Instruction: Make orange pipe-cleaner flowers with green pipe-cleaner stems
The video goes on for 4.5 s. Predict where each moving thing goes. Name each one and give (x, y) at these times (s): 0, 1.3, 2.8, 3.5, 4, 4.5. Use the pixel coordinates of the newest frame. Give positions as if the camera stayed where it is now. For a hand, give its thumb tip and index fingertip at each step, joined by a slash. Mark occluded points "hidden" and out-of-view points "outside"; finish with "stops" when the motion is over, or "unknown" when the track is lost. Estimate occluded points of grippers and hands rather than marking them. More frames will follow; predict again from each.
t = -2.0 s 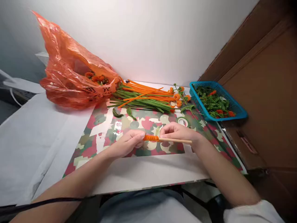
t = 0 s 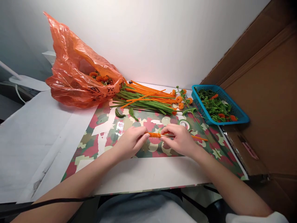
orange pipe cleaner: (155, 135) (155, 139) (162, 146) (180, 155) (178, 158) (168, 155)
wooden stick: (165, 136) (162, 139) hidden (167, 150) (164, 145) hidden
left hand: (148, 133)/(143, 142) (150, 141)/(152, 138) (154, 144)/(150, 148) (157, 148)/(150, 149) (148, 144)/(152, 143) (151, 140)/(150, 141)
right hand: (162, 136)/(162, 137) (159, 139)/(160, 141) (160, 140)/(164, 150) (159, 147)/(162, 158) (155, 146)/(162, 150) (156, 140)/(160, 146)

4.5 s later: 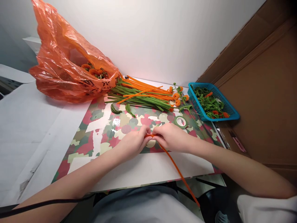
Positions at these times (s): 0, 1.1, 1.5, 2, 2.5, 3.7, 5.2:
orange pipe cleaner: (165, 151) (170, 154) (170, 147) (155, 138) (156, 144) (151, 131) (145, 129)
wooden stick: hidden (166, 142) (166, 142) (165, 141) (169, 145) hidden (153, 127)
left hand: (149, 135)/(148, 137) (150, 142)/(151, 144) (152, 139)/(147, 147) (151, 138)/(145, 146) (153, 143)/(150, 148) (146, 132)/(142, 140) (148, 130)/(135, 135)
right hand: (154, 136)/(158, 141) (160, 140)/(159, 150) (156, 144)/(163, 149) (155, 141)/(159, 144) (159, 150)/(162, 146) (154, 135)/(150, 134) (150, 134)/(161, 141)

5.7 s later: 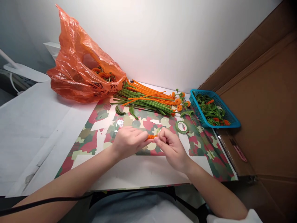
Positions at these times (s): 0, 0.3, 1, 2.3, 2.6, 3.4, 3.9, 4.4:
orange pipe cleaner: (151, 137) (151, 134) (150, 137) (146, 123) (148, 132) (149, 128) (151, 139) (150, 129)
wooden stick: (156, 136) (158, 133) (158, 140) (151, 122) (156, 133) (156, 128) (153, 139) (155, 130)
left hand: (154, 138)/(140, 142) (152, 136)/(139, 142) (151, 139)/(139, 140) (144, 123)/(134, 127) (147, 132)/(134, 131) (147, 127)/(137, 130) (147, 140)/(137, 139) (146, 128)/(136, 130)
right hand: (155, 137)/(166, 144) (155, 141)/(165, 149) (159, 130)/(170, 128) (152, 137)/(159, 140) (155, 132)/(164, 135) (158, 134)/(167, 141) (159, 133)/(168, 135) (161, 130)/(164, 136)

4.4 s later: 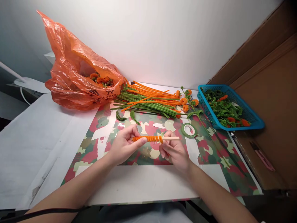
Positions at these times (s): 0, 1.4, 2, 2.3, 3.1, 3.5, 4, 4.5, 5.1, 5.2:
orange pipe cleaner: (150, 139) (152, 135) (152, 137) (154, 146) (153, 134) (154, 134) (158, 146) (155, 136) stops
wooden stick: (157, 139) (156, 135) (156, 138) (157, 147) (156, 134) (156, 133) (161, 145) (157, 135) stops
left hand: (146, 138)/(136, 140) (145, 136)/(134, 141) (145, 137)/(134, 141) (147, 145)/(137, 148) (147, 137)/(137, 144) (146, 135)/(135, 139) (152, 144)/(138, 147) (150, 135)/(136, 140) (147, 135)/(135, 138) (147, 134)/(135, 138)
right hand: (163, 140)/(168, 144) (166, 139)/(170, 144) (167, 137)/(170, 137) (165, 138)/(171, 137) (172, 130)/(176, 133) (171, 133)/(167, 132) (173, 143)/(171, 145) (167, 135)/(170, 132) stops

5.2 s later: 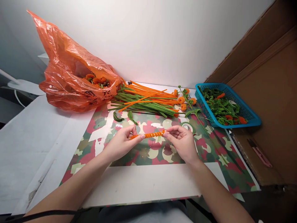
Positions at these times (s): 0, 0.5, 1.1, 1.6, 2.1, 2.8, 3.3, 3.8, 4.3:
orange pipe cleaner: (150, 135) (151, 135) (151, 136) (153, 139) (151, 140) (151, 140) (149, 140) (152, 144) (151, 139)
wooden stick: (152, 135) (152, 134) (153, 136) (155, 139) (153, 140) (152, 140) (151, 140) (153, 144) (153, 139)
left hand: (144, 135)/(132, 139) (144, 135)/(132, 139) (145, 136)/(133, 139) (146, 137)/(134, 141) (143, 140)/(132, 144) (144, 140)/(134, 144) (143, 139)/(134, 142) (149, 145)/(142, 146) (146, 140)/(139, 142)
right hand: (163, 133)/(166, 132) (164, 132)/(168, 128) (165, 134)/(168, 134) (167, 138)/(171, 139) (164, 134)/(169, 133) (163, 137)/(167, 148) (163, 142)/(162, 148) (161, 145)/(158, 149) (165, 136)/(166, 149)

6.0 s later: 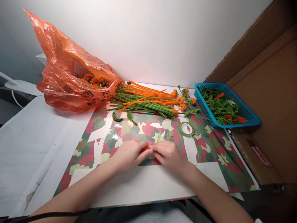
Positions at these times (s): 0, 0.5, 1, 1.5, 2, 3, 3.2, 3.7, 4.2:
orange pipe cleaner: (146, 149) (151, 151) (149, 151) (152, 148) (152, 150) (150, 142) (151, 148) (151, 145) (151, 150)
left hand: (150, 149)/(142, 156) (153, 153)/(145, 156) (145, 156)/(152, 150) (147, 150)/(150, 148) (146, 149)/(142, 156) (148, 146)/(148, 140) (148, 145)/(149, 146) (148, 144)/(145, 152) (152, 149)/(149, 151)
right hand: (152, 150)/(149, 156) (153, 150)/(154, 154) (155, 152)/(163, 158) (158, 146)/(166, 155) (156, 152)/(163, 159) (157, 140)/(164, 150) (154, 144)/(158, 154) (152, 146)/(153, 151) (153, 148)/(161, 158)

